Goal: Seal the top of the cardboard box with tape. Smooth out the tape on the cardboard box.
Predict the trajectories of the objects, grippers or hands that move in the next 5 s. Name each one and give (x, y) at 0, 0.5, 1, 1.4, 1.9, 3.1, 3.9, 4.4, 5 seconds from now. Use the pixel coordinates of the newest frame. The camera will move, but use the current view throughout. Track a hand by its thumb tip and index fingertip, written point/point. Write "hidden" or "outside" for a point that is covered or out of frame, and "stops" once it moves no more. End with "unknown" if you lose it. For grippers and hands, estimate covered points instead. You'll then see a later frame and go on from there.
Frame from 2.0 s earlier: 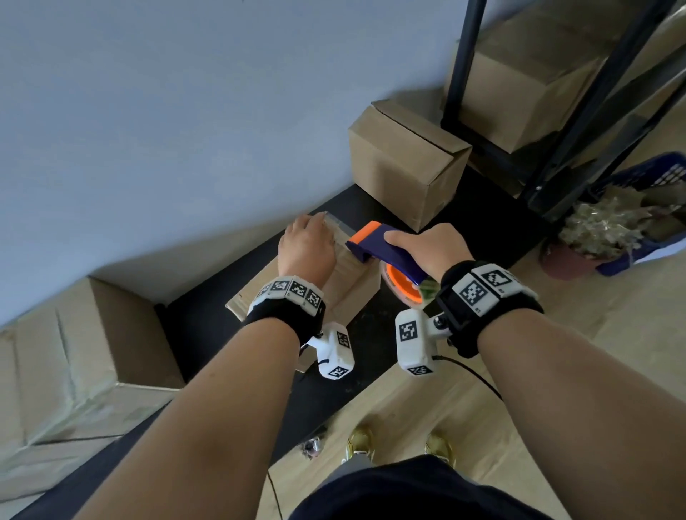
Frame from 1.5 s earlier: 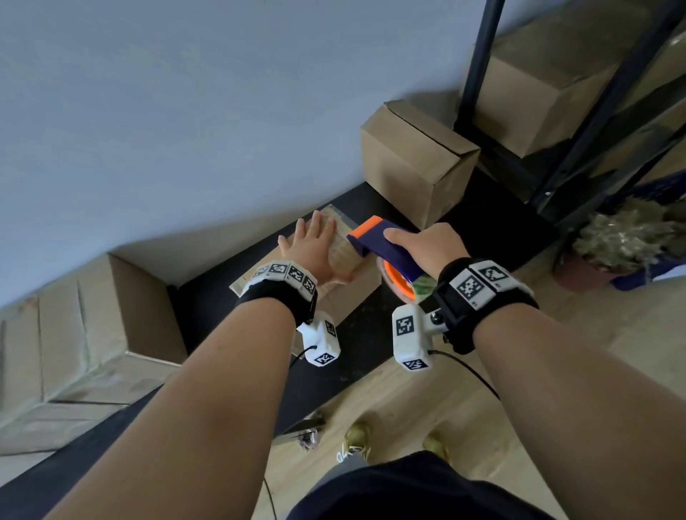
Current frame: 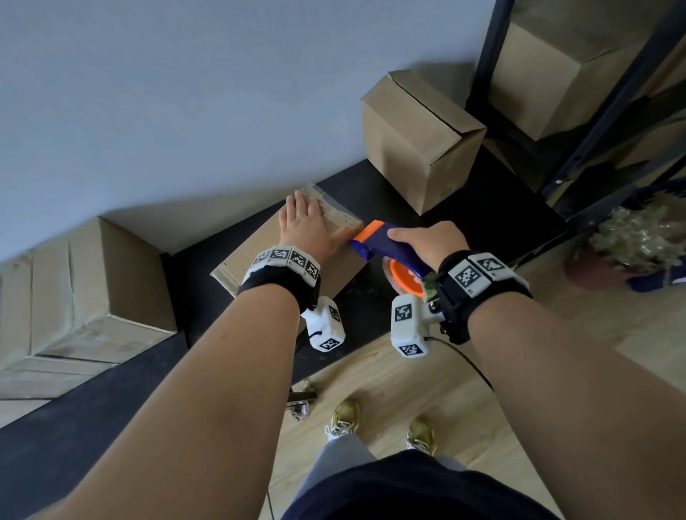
blue and orange tape dispenser: (392, 256) (405, 263) (398, 248) (383, 255) hidden hidden hidden hidden (368, 234)
small cardboard box: (292, 255) (292, 255) (292, 246) (280, 240) (278, 270) (276, 270) (274, 280) (269, 272) (240, 272)
left hand: (356, 225)/(309, 194) (351, 225)/(309, 195) (330, 217)/(310, 198) (313, 214)/(310, 198) (278, 222)/(278, 215) (310, 217)/(314, 217) (299, 223)/(300, 226) (270, 220)/(272, 221) (253, 236)/(260, 219)
right hand: (391, 234)/(410, 248) (399, 240)/(412, 253) (395, 260)/(400, 253) (388, 236)/(391, 243) (341, 219)/(341, 211) (328, 220)/(330, 218) (327, 222)/(329, 223) (319, 218)/(337, 199) (297, 264)/(314, 253)

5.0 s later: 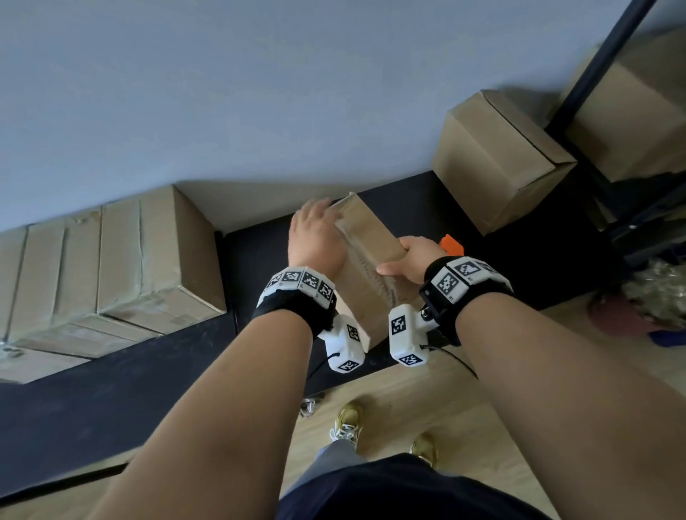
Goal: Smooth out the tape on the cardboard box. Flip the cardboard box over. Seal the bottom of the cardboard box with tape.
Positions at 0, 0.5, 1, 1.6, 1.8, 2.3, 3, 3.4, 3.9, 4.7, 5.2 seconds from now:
blue and orange tape dispenser: (451, 248) (451, 248) (451, 248) (450, 268) (455, 268) (451, 269) (500, 234) (498, 243) (474, 242) (450, 245) (450, 245)
small cardboard box: (356, 268) (345, 243) (342, 244) (353, 243) (355, 243) (355, 249) (382, 264) (382, 264) (382, 264) (382, 264) (386, 243)
left hand: (335, 231)/(342, 215) (348, 235)/(333, 213) (382, 245)/(379, 224) (408, 232)/(403, 208) (407, 234)/(401, 210) (403, 231)/(394, 208) (423, 176)/(435, 204) (417, 211)/(423, 212) (388, 164)/(385, 168) (367, 188)/(364, 194) (368, 184)/(359, 185)
right hand: (376, 266)/(388, 258) (411, 234)/(426, 218) (401, 241)/(393, 220) (455, 265)/(461, 268) (435, 282)/(455, 271) (451, 266)/(455, 264) (502, 200)/(499, 234) (501, 211)/(496, 239) (474, 221)/(481, 241) (443, 221)/(458, 243) (442, 223)/(460, 245)

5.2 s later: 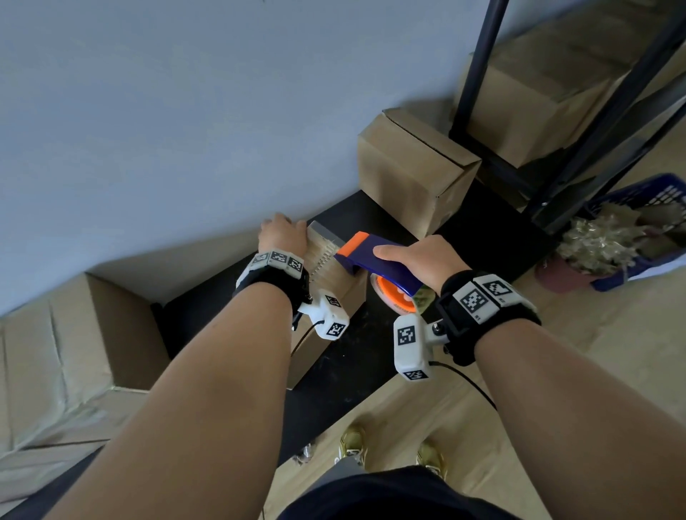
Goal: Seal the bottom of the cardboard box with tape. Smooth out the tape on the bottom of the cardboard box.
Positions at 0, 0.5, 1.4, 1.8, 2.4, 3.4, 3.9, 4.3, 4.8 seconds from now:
blue and orange tape dispenser: (386, 271) (384, 271) (423, 298) (423, 307) (408, 287) (391, 293) (379, 295) stops
small cardboard box: (316, 295) (317, 302) (322, 311) (324, 308) (311, 301) (313, 298) (325, 319) stops
left hand: (297, 224)/(289, 225) (316, 246)/(309, 230) (344, 297)/(317, 236) (346, 297)/(318, 236) (357, 263)/(319, 236) (311, 264)/(314, 241) (274, 270)/(276, 255) (291, 264)/(306, 248) (307, 256)/(310, 254)
right hand: (373, 250)/(397, 267) (374, 251)/(397, 264) (412, 275)/(428, 287) (409, 284)/(426, 293) (394, 266)/(412, 279) (391, 272)/(387, 276) (350, 255)/(350, 247) (351, 247)/(337, 246) (336, 246)/(333, 245)

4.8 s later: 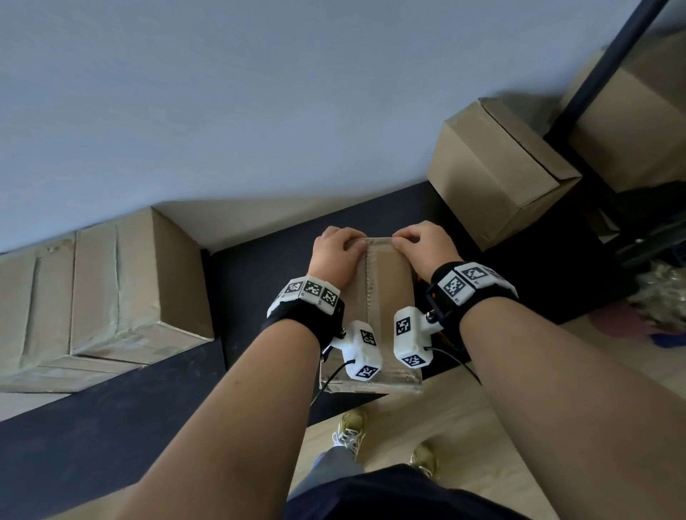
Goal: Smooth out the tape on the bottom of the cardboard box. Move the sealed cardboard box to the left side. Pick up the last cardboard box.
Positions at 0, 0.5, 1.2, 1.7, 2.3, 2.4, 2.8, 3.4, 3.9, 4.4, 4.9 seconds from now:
blue and orange tape dispenser: (432, 299) (432, 299) (432, 299) (432, 299) (432, 299) (432, 299) (432, 299) (437, 298) (441, 298) (471, 287) (596, 266)
small cardboard box: (373, 307) (373, 309) (371, 309) (346, 300) (235, 251) (228, 249) (230, 250) (211, 258) stops
left hand: (363, 239)/(366, 238) (369, 246)/(362, 245) (340, 247)/(301, 242) (315, 307)/(301, 305) (170, 271)/(163, 252) (160, 267)/(156, 249) (174, 258)/(175, 243) (322, 244)/(321, 220) (388, 290)/(393, 281) (418, 262)/(421, 252) (534, 209)/(521, 180)
right hand: (396, 236)/(392, 234) (394, 239)/(390, 241) (392, 282)/(411, 264) (369, 291)/(385, 300) (249, 255)/(236, 244) (239, 250)/(234, 235) (242, 248)/(238, 222) (392, 260)/(390, 257) (413, 308)/(436, 309) (462, 292)/(469, 299) (577, 257)/(576, 268)

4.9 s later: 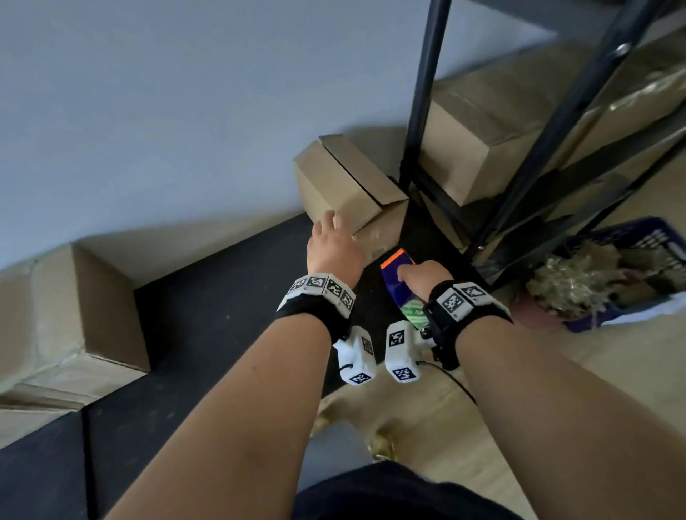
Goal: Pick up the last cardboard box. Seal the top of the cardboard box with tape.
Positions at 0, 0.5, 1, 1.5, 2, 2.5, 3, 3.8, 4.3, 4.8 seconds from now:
blue and orange tape dispenser: (403, 284) (425, 241) (401, 231) (319, 251) (266, 206) (168, 246) (147, 254) (178, 229) (211, 232) (206, 237)
small cardboard box: (349, 196) (346, 197) (320, 213) (253, 257) (256, 269) stops
left hand: (355, 236)/(344, 211) (375, 233)/(378, 185) (342, 250)/(343, 207) (284, 294)/(278, 253) (235, 228)/(246, 232) (158, 201)/(178, 222) (158, 260)/(182, 236) (169, 186)/(175, 194) (190, 198)/(193, 207) (190, 214)/(187, 222)
right hand: (402, 275)/(410, 284) (426, 237)/(429, 250) (399, 225)/(402, 240) (320, 240)/(325, 250) (274, 199)/(283, 218) (205, 241)/(212, 249) (194, 242)/(200, 247) (216, 200)/(234, 218) (231, 213)/(253, 235) (232, 219)/(252, 234)

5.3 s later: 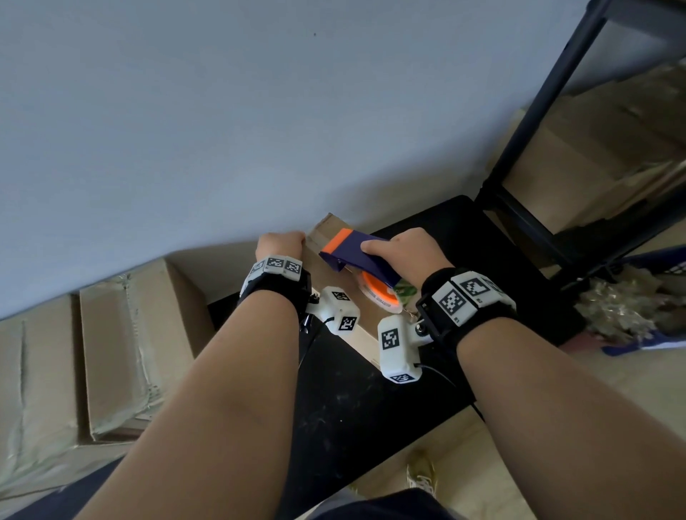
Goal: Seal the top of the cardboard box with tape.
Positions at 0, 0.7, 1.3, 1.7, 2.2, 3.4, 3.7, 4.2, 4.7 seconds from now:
blue and orange tape dispenser: (366, 267) (364, 268) (377, 278) (417, 309) (415, 307) (460, 337) (464, 343) (487, 363) (468, 350)
left hand: (301, 240)/(297, 245) (310, 250)/(315, 253) (310, 257)/(314, 229) (310, 259)/(315, 228) (349, 277)/(348, 253) (399, 274)/(404, 247) (404, 271)/(411, 252) (403, 267)/(408, 250) (381, 265)/(371, 238)
right hand: (363, 243)/(391, 265) (356, 246)/(381, 265) (375, 259)/(392, 275) (406, 283)/(427, 295) (408, 283)/(427, 294) (459, 317)/(468, 332) (466, 323)/(477, 355) (484, 342)/(505, 372) (462, 330)/(482, 355)

